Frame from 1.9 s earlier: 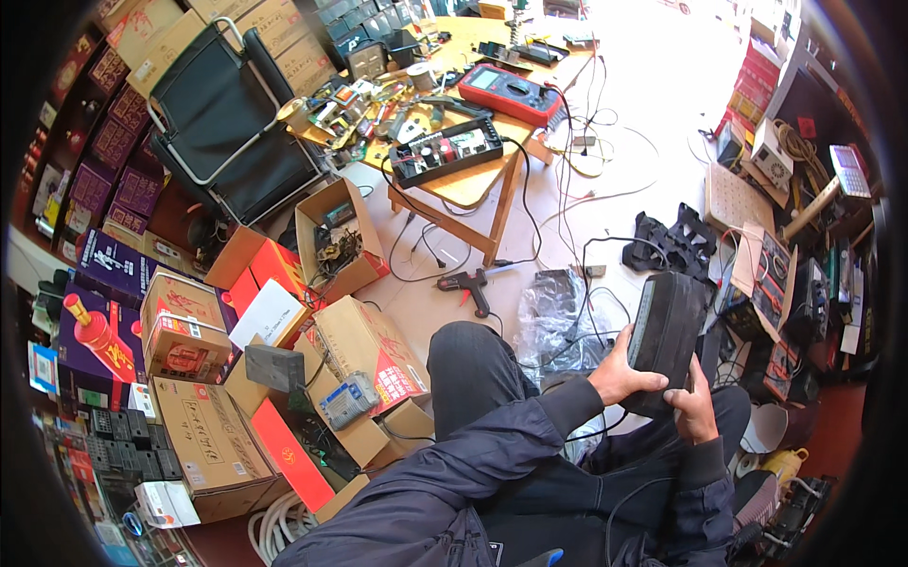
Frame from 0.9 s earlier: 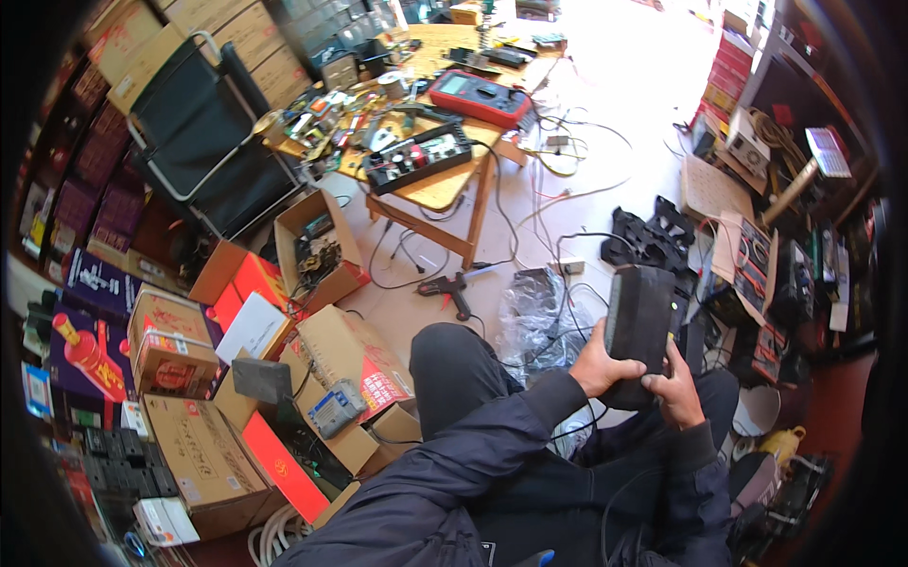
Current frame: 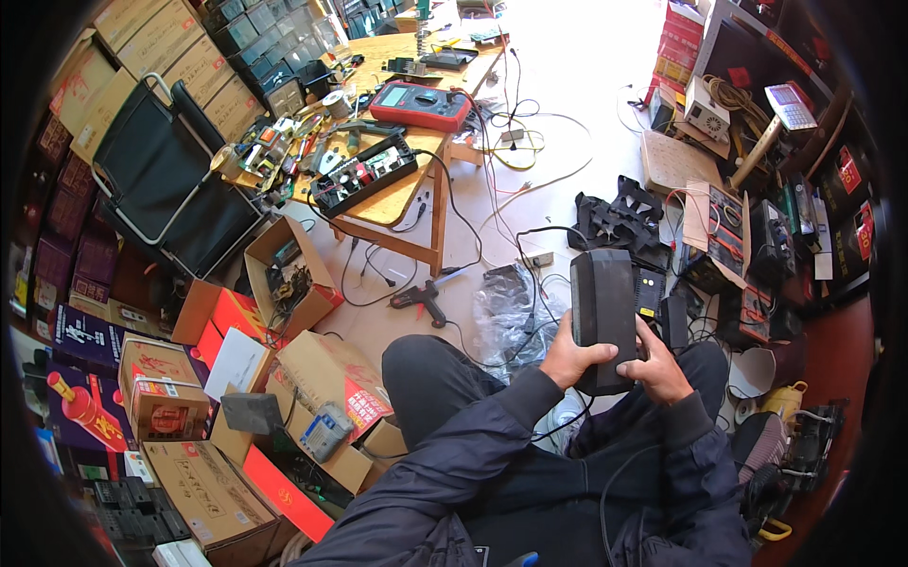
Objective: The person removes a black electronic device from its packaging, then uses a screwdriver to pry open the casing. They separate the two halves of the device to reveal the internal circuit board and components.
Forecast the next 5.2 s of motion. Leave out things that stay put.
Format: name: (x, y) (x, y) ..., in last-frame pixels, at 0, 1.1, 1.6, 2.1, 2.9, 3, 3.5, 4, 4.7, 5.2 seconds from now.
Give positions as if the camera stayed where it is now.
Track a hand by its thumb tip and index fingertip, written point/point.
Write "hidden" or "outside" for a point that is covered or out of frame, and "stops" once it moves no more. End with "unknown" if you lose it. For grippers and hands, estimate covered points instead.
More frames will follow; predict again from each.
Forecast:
black charger cover: (593, 320) (592, 316) (594, 320) (596, 323) (594, 405) (592, 418) (606, 407) (617, 409) (607, 408) (609, 406)
black charger base with circuit board: (621, 319) (618, 320) (619, 323) (624, 326) (624, 409) (622, 421) (635, 411) (645, 413) (640, 406) (642, 403)
left hand: (613, 346)/(592, 310) (604, 346)/(596, 307) (611, 350)/(599, 306) (612, 358)/(602, 307) (611, 389)/(603, 341) (612, 400)/(602, 350) (618, 417)/(609, 358) (631, 425)/(618, 363) (628, 439)/(606, 369) (622, 434)/(605, 365)
right hand: (626, 372)/(619, 312) (618, 364)/(620, 305) (619, 368)/(617, 312) (622, 355)/(622, 313) (608, 409)/(624, 339) (605, 419)/(622, 350) (600, 440)/(628, 379) (631, 436)/(637, 379) (644, 432)/(632, 383) (643, 425)/(630, 379)

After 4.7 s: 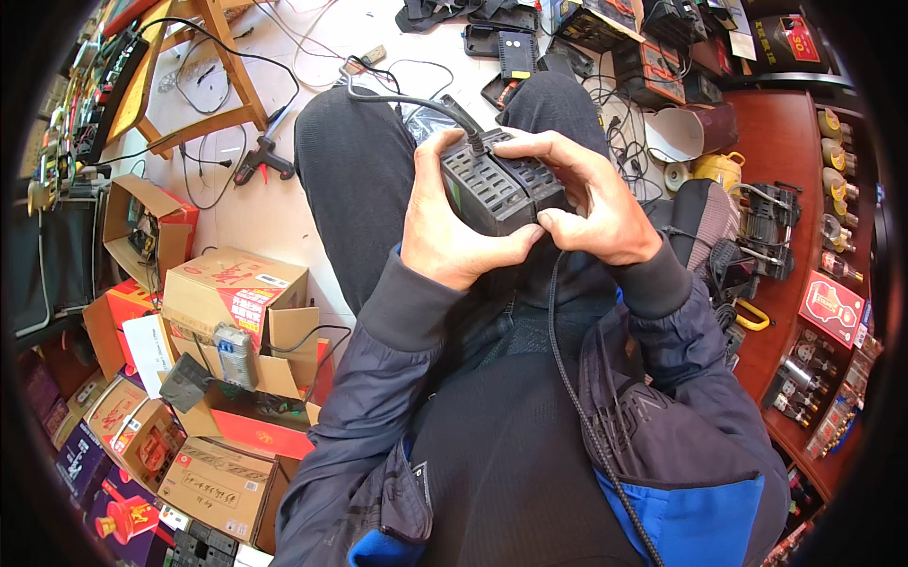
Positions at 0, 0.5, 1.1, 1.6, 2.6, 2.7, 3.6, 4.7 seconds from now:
black charger cover: (480, 196) (483, 192) (478, 184) (476, 183) (452, 126) (453, 105) (379, 107) (315, 130)
black charger base with circuit board: (531, 181) (531, 176) (525, 172) (522, 171) (514, 118) (515, 98) (456, 95) (424, 97)
left hand: (530, 232)/(462, 142) (519, 226)/(458, 137) (510, 214)/(452, 136) (507, 212)/(451, 135) (480, 59)/(434, 27) (493, 72)/(456, 26) (369, 74)/(380, 51) (284, 93)/(348, 77)
right hand: (548, 218)/(503, 151) (544, 208)/(499, 145) (532, 208)/(495, 146) (528, 213)/(499, 152) (493, 144)/(469, 97) (491, 115)/(466, 84) (482, 70)/(434, 86) (398, 117)/(394, 95)

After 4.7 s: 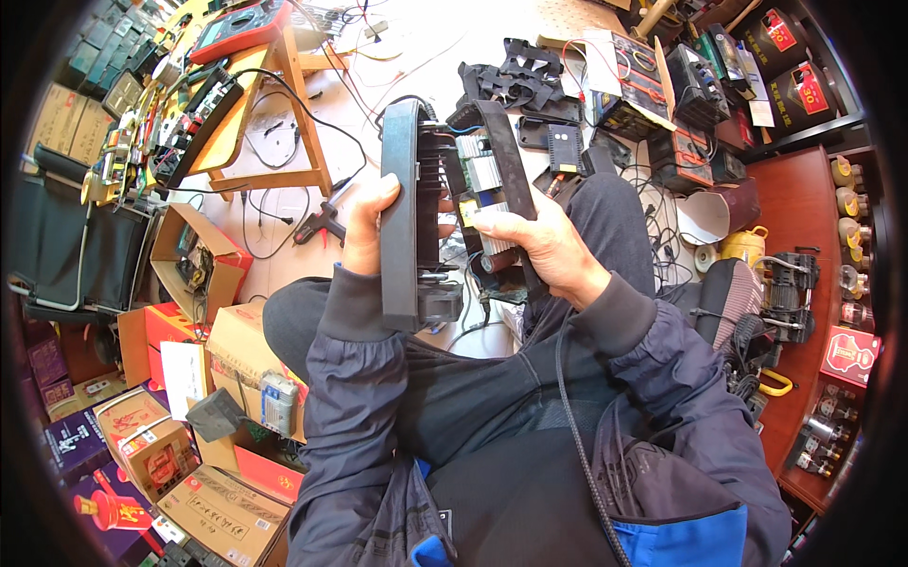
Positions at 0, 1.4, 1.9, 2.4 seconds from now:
black charger cover: (404, 215) (429, 252) (400, 235) (416, 234)
black charger base with circuit board: (502, 201) (504, 229) (532, 201) (536, 213)
left hand: (384, 179)/(432, 170) (398, 175)/(412, 149) (313, 167)/(386, 134) (333, 156)/(424, 138)
right hand: (483, 218)/(475, 194) (493, 258)/(490, 247) (565, 194)/(528, 190) (592, 202)/(547, 201)

